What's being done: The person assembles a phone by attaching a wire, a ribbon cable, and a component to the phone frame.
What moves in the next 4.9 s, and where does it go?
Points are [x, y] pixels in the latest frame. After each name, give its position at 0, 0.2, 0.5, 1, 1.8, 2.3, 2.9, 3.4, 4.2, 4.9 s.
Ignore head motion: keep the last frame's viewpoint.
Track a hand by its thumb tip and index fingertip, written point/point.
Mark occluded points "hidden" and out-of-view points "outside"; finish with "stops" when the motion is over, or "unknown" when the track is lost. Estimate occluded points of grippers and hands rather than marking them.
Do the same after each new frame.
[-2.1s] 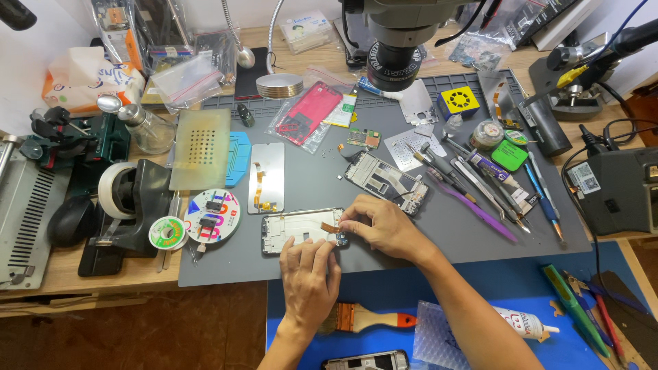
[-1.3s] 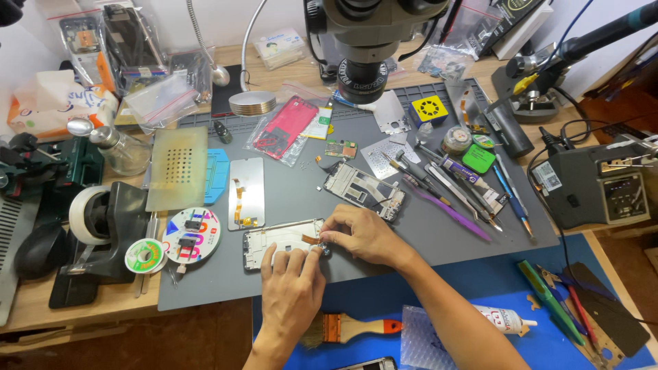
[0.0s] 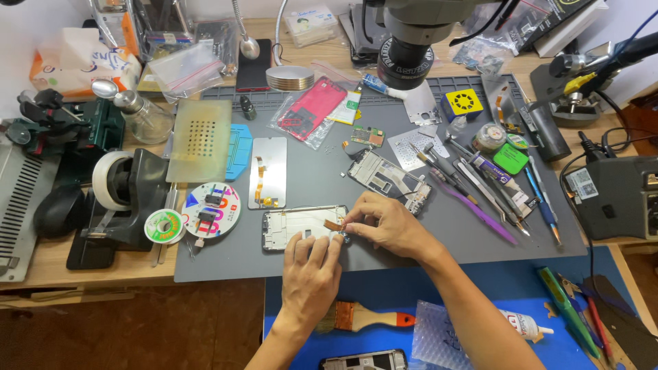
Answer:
left hand: [330, 254]/[339, 235] [330, 255]/[338, 237] [330, 253]/[337, 237] [331, 254]/[339, 234] [325, 246]/[327, 231] [329, 243]/[332, 225] [334, 232]/[334, 232] [337, 238]/[335, 240] [318, 231]/[324, 236] [321, 232]/[324, 238]
right hand: [347, 227]/[345, 227] [346, 225]/[345, 228] [346, 225]/[345, 227] [343, 224]/[343, 224] [348, 228]/[348, 223] [333, 240]/[331, 234] [346, 219]/[337, 206] [346, 235]/[349, 242] [350, 240]/[352, 249] [350, 240]/[358, 250]

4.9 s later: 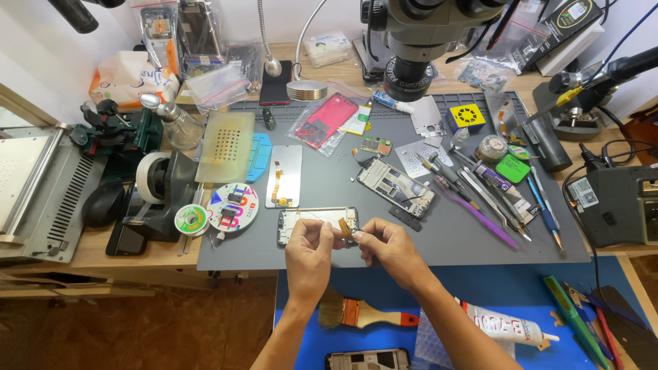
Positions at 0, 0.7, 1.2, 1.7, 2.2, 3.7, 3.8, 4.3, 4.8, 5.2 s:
small circuit board with orange ribbon cable and thin wire: [347, 233] [349, 231] [346, 230] [345, 229] [347, 229] [361, 227] stops
left hand: [328, 224]/[331, 231] [341, 233]/[347, 232] [343, 235]/[343, 229] [341, 234]/[342, 233] [342, 236]/[344, 233] [356, 235]/[360, 220] stops
right hand: [355, 235]/[363, 245] [357, 230]/[365, 242] [354, 233]/[360, 243] [352, 233]/[360, 243] [354, 232]/[361, 242] [365, 227]/[368, 224] stops

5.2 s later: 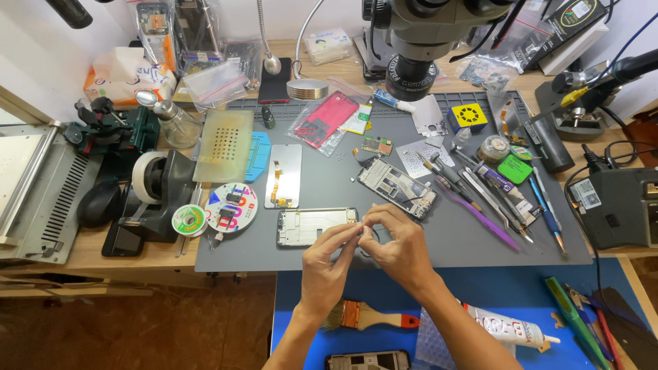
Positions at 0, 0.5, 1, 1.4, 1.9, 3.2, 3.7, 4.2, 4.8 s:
small circuit board with orange ribbon cable and thin wire: [362, 230] [358, 230] [350, 241] [346, 247] [344, 244] [351, 239] [350, 240] [351, 244] [348, 246]
left hand: [357, 240]/[364, 226] [349, 234]/[356, 221] [349, 231]/[359, 228] [349, 233]/[355, 234] [348, 233]/[351, 235] [350, 239]/[349, 220] [353, 240]/[350, 224] stops
right hand: [368, 231]/[367, 230] [370, 226]/[370, 228] [360, 228]/[359, 224] [358, 237]/[353, 228] [356, 235]/[355, 230] [363, 234]/[359, 236] [361, 235]/[359, 238] [359, 238]/[357, 239] [355, 235]/[354, 233]

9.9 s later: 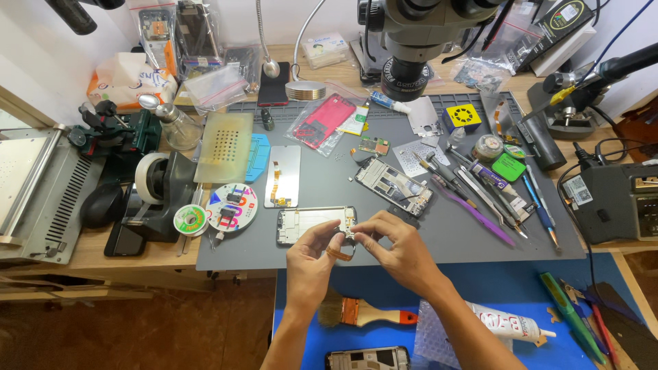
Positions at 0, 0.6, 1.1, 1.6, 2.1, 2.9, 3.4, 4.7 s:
small circuit board with orange ribbon cable and thin wire: [347, 244] [343, 243] [347, 242] [340, 240] [327, 242] [349, 222] stops
left hand: [343, 236]/[341, 220] [339, 236]/[337, 228] [345, 240]/[339, 226] [338, 240]/[341, 232] [333, 242]/[332, 233] [344, 249]/[333, 222] [329, 235]/[333, 223] [341, 228]/[341, 223]
right hand: [356, 238]/[352, 234] [356, 243]/[353, 240] [354, 241]/[355, 249] [354, 241]/[351, 242] [366, 226]/[365, 211] [360, 221]/[356, 215] stops

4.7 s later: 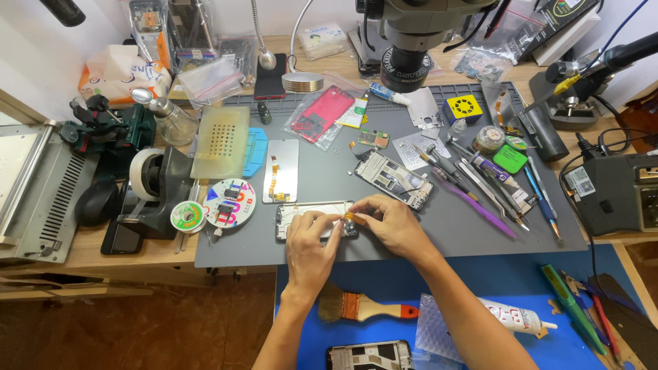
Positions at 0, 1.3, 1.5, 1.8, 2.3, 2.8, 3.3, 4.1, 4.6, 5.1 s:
right hand: [355, 217]/[349, 210] [352, 224]/[347, 213] [350, 226]/[347, 216] [351, 226]/[349, 210] [356, 227]/[352, 216] [368, 221]/[360, 210] [361, 220]/[357, 213] [349, 217]/[343, 210] stops

